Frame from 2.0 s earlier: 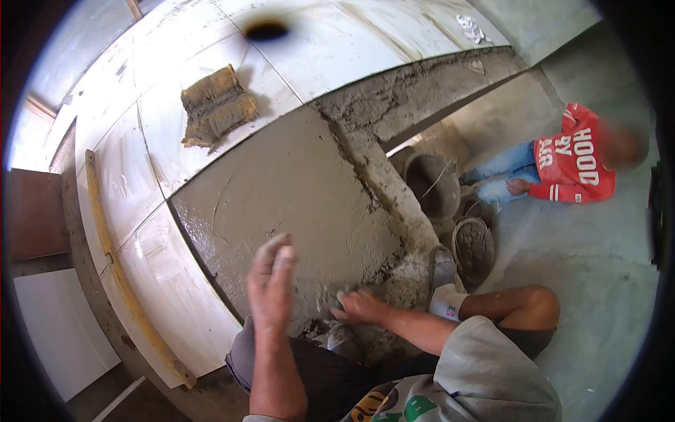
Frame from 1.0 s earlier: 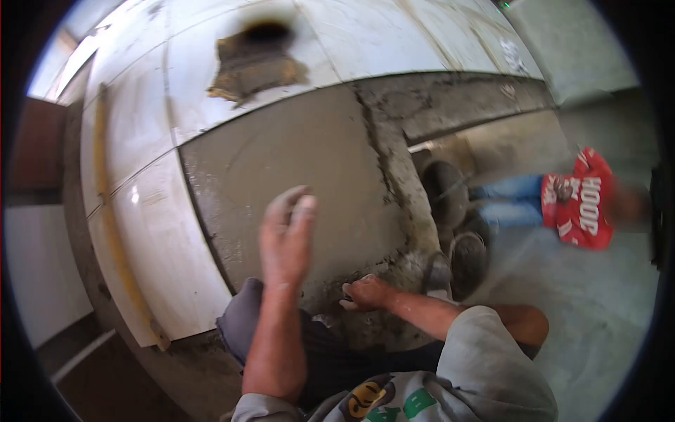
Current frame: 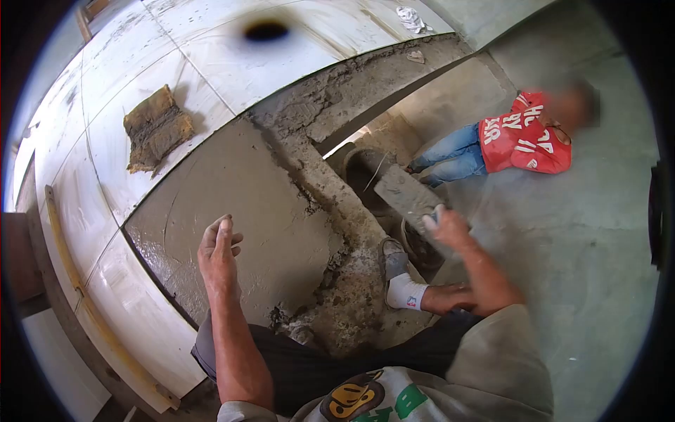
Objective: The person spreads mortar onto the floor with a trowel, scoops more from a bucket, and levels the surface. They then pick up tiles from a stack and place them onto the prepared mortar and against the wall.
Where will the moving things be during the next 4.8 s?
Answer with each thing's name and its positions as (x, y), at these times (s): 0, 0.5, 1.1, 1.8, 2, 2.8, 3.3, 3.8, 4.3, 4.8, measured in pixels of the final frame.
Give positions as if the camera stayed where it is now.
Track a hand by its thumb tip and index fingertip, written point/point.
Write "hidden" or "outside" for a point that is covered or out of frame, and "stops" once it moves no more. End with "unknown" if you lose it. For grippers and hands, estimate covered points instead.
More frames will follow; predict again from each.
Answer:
rectangular steel trowel: (415, 204) (458, 247) hidden hidden hidden hidden hidden hidden hidden hidden
left hand: (226, 222)/(228, 220) (256, 208)/(247, 208) (375, 216)/(358, 206) outside outside unknown
right hand: (426, 219)/(441, 215) (459, 250)/(465, 248) (465, 247)/(469, 243) (570, 162)/(568, 166) (577, 190)/(572, 183) (575, 226)/(571, 217) (620, 282)/(602, 251) (579, 133)/(571, 135) (588, 100)/(578, 108) (550, 78)/(512, 58)

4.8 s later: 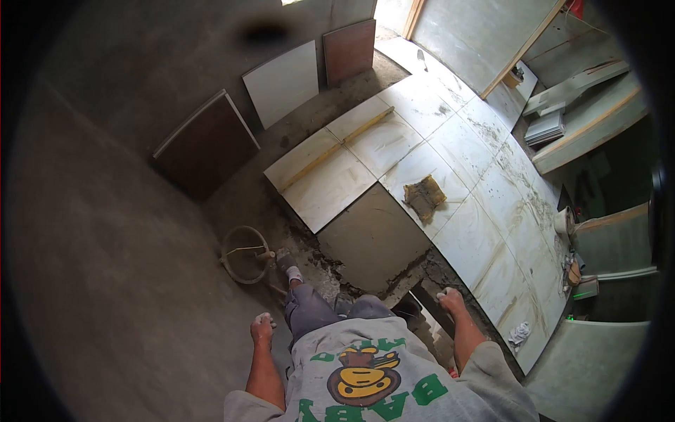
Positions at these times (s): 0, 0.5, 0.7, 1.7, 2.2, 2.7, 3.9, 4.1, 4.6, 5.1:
left hand: (266, 315)/(269, 315) (230, 277)/(232, 280) (219, 267)/(222, 272) (244, 286)/(248, 288) (266, 294)/(269, 294) (253, 272)/(256, 275) (236, 268)/(239, 271) (229, 250)/(232, 253) (187, 176)/(187, 183) (175, 146)/(175, 155)
right hand: (438, 295)/(443, 296) (376, 256)/(384, 258) (349, 234)/(358, 237) (373, 271)/(381, 273) (443, 327)/(444, 321) (414, 279)/(420, 281) (444, 273)/(445, 276) (420, 263)/(421, 269) (357, 166)/(360, 162) (288, 118)/(296, 123)

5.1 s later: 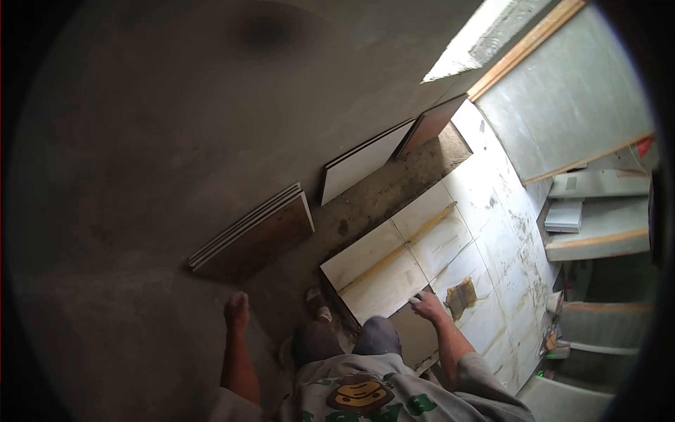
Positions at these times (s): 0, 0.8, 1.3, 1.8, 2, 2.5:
white square tile: (363, 165) (363, 165) (363, 165) (355, 170) stops
left hand: (245, 295)/(241, 296) (252, 282)/(250, 283) (319, 192)/(311, 198) (321, 174)/(310, 185) (320, 182)/(308, 191) (318, 187)/(306, 196)
right hand: (410, 300)/(414, 302) (423, 281)/(421, 289) (429, 214)/(429, 221) (410, 125)/(416, 130) (394, 129)/(399, 140) (392, 133)/(389, 142)

